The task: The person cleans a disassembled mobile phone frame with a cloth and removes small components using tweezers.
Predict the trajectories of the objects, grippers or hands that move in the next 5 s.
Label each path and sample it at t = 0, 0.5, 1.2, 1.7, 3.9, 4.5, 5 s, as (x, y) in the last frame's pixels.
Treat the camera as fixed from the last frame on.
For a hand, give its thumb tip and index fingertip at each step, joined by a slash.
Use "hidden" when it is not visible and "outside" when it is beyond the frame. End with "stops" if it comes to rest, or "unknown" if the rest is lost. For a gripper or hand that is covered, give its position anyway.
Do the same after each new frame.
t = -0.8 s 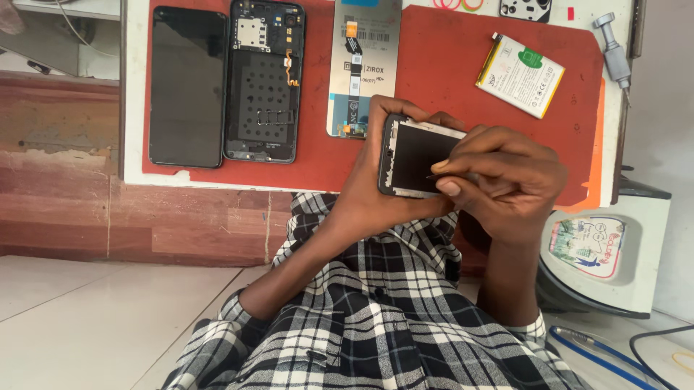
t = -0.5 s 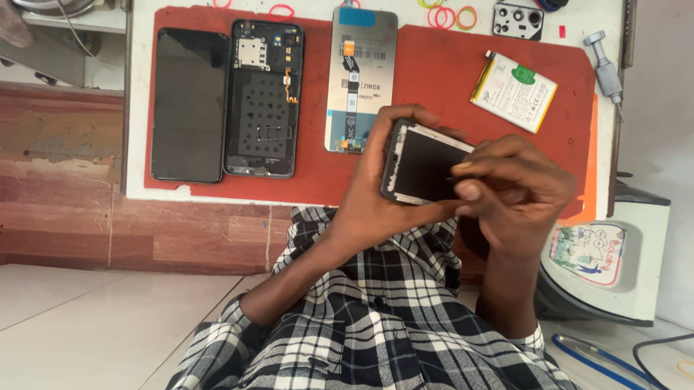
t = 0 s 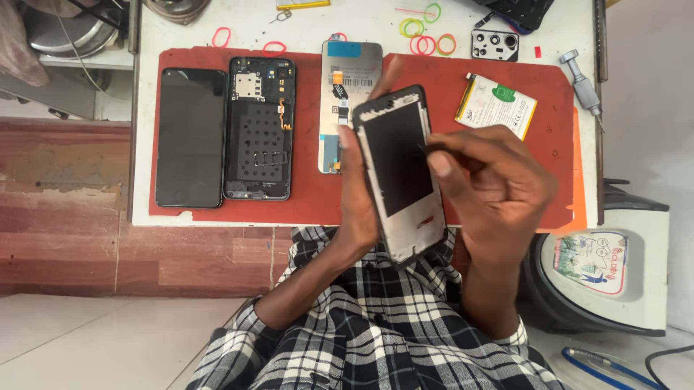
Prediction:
phone frame with black and silver plate: (400, 175) (413, 176) (406, 183) (401, 185) (404, 183) (403, 184) (409, 190)
small metal scraper blade: (425, 147) hidden hidden hidden (456, 161) stops
left hand: (341, 130)/(387, 89) (373, 150)/(378, 119) (370, 124)/(418, 89) (371, 126)/(424, 108) (362, 118)/(420, 100) (367, 129)/(423, 129) (389, 143)/(432, 146)
right hand: (441, 158)/(450, 145) (416, 123)/(429, 110) (404, 120)/(417, 106) (399, 125)/(414, 113) outside (426, 131)/(421, 98) (412, 116)/(407, 100)

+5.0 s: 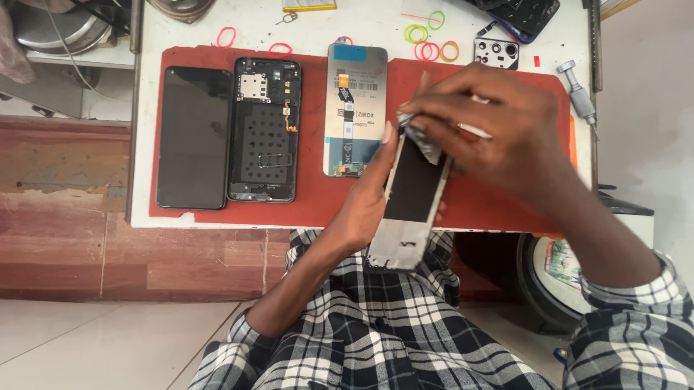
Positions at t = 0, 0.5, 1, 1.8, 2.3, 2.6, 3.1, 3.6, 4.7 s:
phone frame with black and silver plate: (412, 193) (416, 186) (409, 191) (401, 189) (409, 183) (409, 194) (419, 200) (395, 180) (329, 187)
small gray cleaning cloth: (423, 139) (402, 179) (383, 216) (378, 214) (428, 201) (446, 155) (442, 174) (543, 163) (523, 63)
left hand: (393, 146)/(435, 148) (379, 123)/(445, 135) (381, 123)/(435, 110) (357, 120)/(425, 109) (367, 124)/(430, 107) (386, 148)/(426, 135) (393, 148)/(435, 126) (312, 134)/(379, 90) (145, 264)/(188, 129)
right hand: (417, 120)/(414, 104) (400, 240)/(378, 222) (404, 252)/(371, 226) (382, 260)/(367, 237) (438, 210)/(431, 196) (441, 140)/(449, 124) (455, 160)/(465, 151) (562, 163)/(569, 151) (503, 118)/(511, 100)

